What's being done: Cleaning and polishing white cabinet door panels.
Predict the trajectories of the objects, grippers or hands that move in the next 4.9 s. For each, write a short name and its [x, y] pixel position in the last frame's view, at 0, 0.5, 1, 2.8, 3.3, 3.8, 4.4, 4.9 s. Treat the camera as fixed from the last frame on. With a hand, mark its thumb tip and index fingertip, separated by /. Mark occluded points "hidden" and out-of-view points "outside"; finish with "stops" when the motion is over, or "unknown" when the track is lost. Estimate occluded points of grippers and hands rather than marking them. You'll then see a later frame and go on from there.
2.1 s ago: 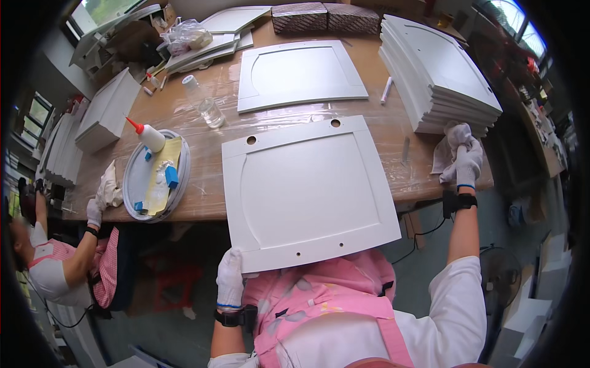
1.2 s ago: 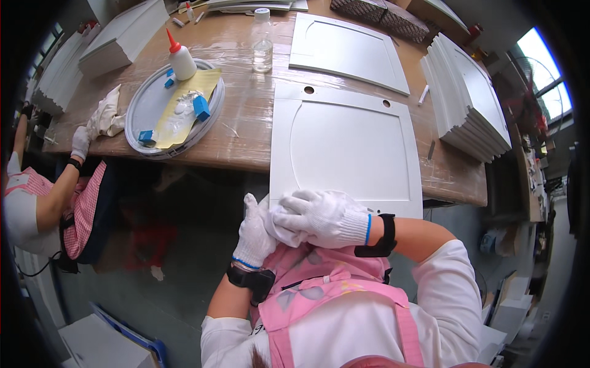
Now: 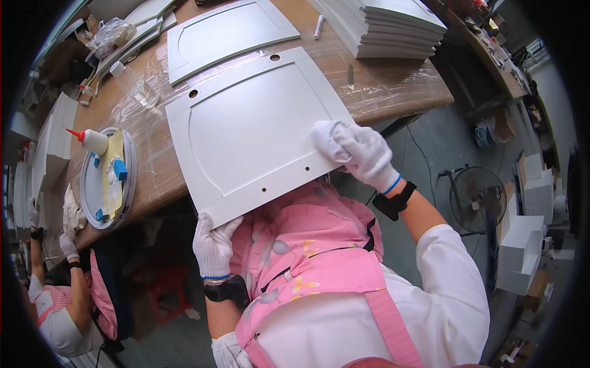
white cabinet door panel with hinge holes: [258, 132] [251, 127] [251, 127] [254, 111] stops
white wiping cloth: [332, 141] [383, 161] [324, 174] [321, 177] [299, 111] [298, 114] stops
clear plastic bottle with white cap: [136, 87] [136, 87] [136, 87] [136, 87] [136, 87] [136, 91] [176, 213] [182, 225]
left hand: [201, 213]/[210, 199] [184, 231]/[170, 225] [95, 319]/[80, 324] [210, 192]/[195, 178] [156, 85]/[117, 94] [155, 88]/[135, 94] [182, 233]/[155, 200] [181, 244]/[164, 215]
right hand: [347, 152]/[341, 132] [394, 151]/[371, 134] [322, 169]/[308, 164] [322, 155]/[307, 157] [300, 127]/[286, 97] [306, 120]/[294, 108] [305, 125]/[290, 108] [302, 123]/[290, 107]

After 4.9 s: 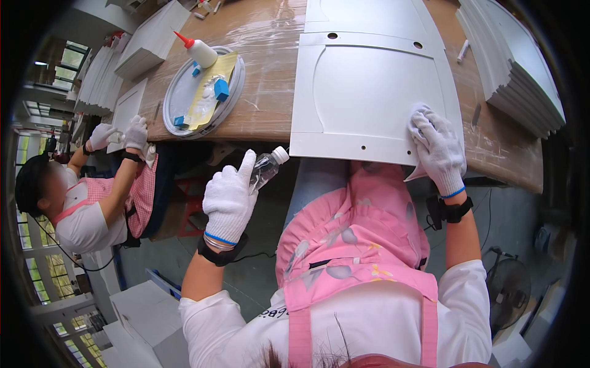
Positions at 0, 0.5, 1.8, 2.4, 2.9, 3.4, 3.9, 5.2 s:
white wiping cloth: [420, 129] [420, 128] [482, 212] [484, 210] [486, 205] [487, 202] [488, 201] [483, 192]
clear plastic bottle with white cap: [263, 170] [276, 157] [420, 154] [421, 97] [407, 57] [382, 50] [314, 54] [245, 67]
left hand: [251, 186]/[249, 152] [255, 171]/[260, 138] [383, 156]/[410, 131] [394, 102]/[410, 77] [386, 64]/[393, 39] [361, 52]/[367, 35] [297, 61]/[297, 41] [259, 70]/[233, 61]
right hand: [421, 136]/[418, 116] [420, 137]/[416, 117] [502, 205]/[490, 191] [501, 203]/[489, 190] [503, 197]/[492, 185] [502, 195]/[489, 184] [499, 192]/[491, 180] [496, 179]/[496, 161]

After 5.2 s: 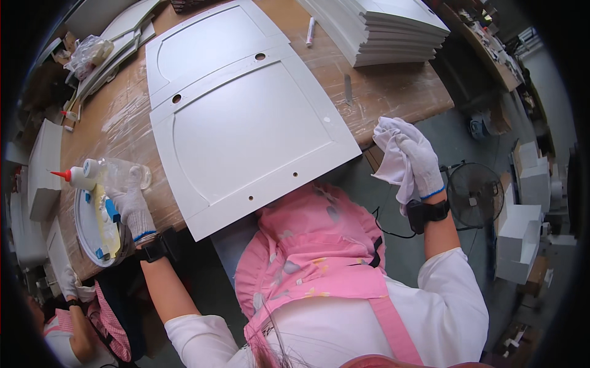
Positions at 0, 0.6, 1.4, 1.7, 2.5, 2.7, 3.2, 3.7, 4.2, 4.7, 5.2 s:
white wiping cloth: [392, 155] [321, 154] [341, 139] [338, 139] [302, 64] [319, 85] [301, 61] [300, 73] [316, 74] [303, 86] [303, 82]
left hand: [132, 170]/[109, 172] [276, 189]/[274, 163] [276, 192]/[276, 166] [277, 194]/[275, 169] [279, 198]/[278, 174] [282, 198]/[282, 175] [263, 192]/[266, 179] [274, 195]/[276, 177] [277, 198]/[277, 179] [278, 196]/[277, 177] [277, 195]/[277, 174]
right hand: [398, 135]/[390, 118] [321, 168]/[317, 162] [336, 137]/[335, 133] [336, 134]/[323, 119] [292, 59]/[293, 57] [311, 74]/[311, 73] [292, 61]/[288, 59] [294, 67]/[294, 68] [304, 70]/[303, 71] [299, 79]/[296, 77] [294, 77]/[299, 77]

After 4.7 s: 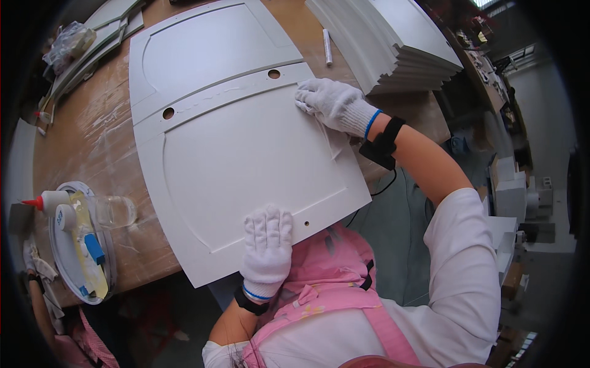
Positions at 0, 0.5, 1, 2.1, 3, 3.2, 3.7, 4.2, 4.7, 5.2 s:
white cabinet door panel with hinge holes: [251, 166] [251, 166] [251, 166] [251, 166] [251, 166] [251, 166] [251, 166] [240, 155] [242, 153] [251, 148]
white wiping cloth: [313, 110] [313, 105] [399, 181] [398, 204] [223, 240] [205, 223] [230, 259] [222, 268] [216, 257] [211, 246]
left hand: [282, 234]/[283, 215] [281, 233]/[283, 212] [274, 233]/[279, 212] [285, 234]/[286, 210] [303, 227]/[291, 206] [305, 225]/[296, 207] [204, 289]/[201, 277] [168, 276]/[209, 250] [195, 270]/[216, 258] [224, 271]/[235, 261]
right hand: [311, 103]/[305, 99] [305, 100]/[308, 98] [397, 171]/[380, 158] [399, 186]/[385, 171] [235, 240]/[218, 242] [224, 232]/[211, 231] [241, 269]/[227, 264] [229, 281]/[223, 272] [230, 270]/[214, 265] [235, 260]/[212, 259]

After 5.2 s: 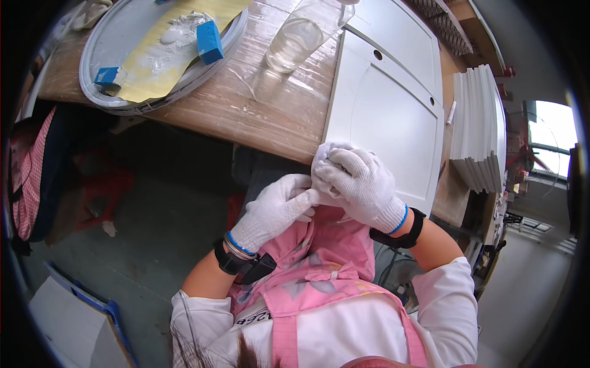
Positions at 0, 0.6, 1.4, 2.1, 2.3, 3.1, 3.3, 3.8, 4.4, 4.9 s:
white cabinet door panel with hinge holes: [385, 124] [386, 124] [384, 125] [388, 126] [387, 126] [392, 137] [396, 138] [397, 140] [390, 130] [392, 131]
white wiping cloth: [327, 161] [329, 165] [337, 172] [338, 170] [324, 168] [404, 193] [346, 174] [380, 186] [371, 174] [360, 166]
left hand: [313, 192]/[318, 191] [317, 190]/[321, 199] [316, 187]/[321, 200] [315, 185]/[319, 200] [311, 186]/[316, 199] [290, 174]/[283, 157] [305, 177]/[294, 150] [304, 183]/[288, 156] [315, 183]/[299, 167] [317, 182]/[303, 168]
right hand: [334, 190]/[321, 172] [332, 190]/[328, 182] [337, 193]/[335, 184] [336, 193]/[331, 182] [326, 189]/[320, 177] [404, 182]/[403, 171] [337, 196]/[335, 183] [377, 197]/[376, 186] [360, 198]/[358, 191] [351, 192]/[350, 186]

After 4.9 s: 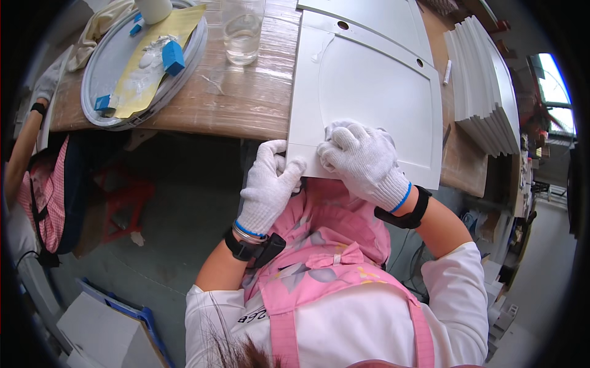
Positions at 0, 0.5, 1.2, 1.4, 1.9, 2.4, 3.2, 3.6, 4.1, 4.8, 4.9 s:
white cabinet door panel with hinge holes: [371, 96] [380, 104] [387, 108] [389, 108] [389, 107] [391, 110] [373, 138] [380, 132] [364, 126] [359, 119] [357, 118]
white wiping cloth: [341, 136] [371, 160] [385, 141] [383, 144] [383, 141] [384, 140] [378, 149] [322, 64] [296, 109] [302, 63] [299, 57]
left hand: [299, 159]/[287, 149] [306, 189]/[309, 173] [293, 173]/[289, 169] [278, 165]/[276, 162] [277, 170]/[275, 168] [285, 178]/[283, 174] [316, 182]/[314, 169] [329, 172]/[329, 163] [330, 166]/[332, 159] [337, 149]/[333, 140] [336, 149]/[330, 140]
right hand: [337, 165]/[335, 159] [368, 144]/[362, 133] [387, 138]/[385, 122] [385, 140]/[384, 123] [385, 139]/[386, 120] [386, 140]/[386, 123] [387, 130]/[384, 102] [317, 75]/[310, 66] [308, 111]/[289, 99] [299, 66]/[288, 58] [295, 57]/[287, 52]

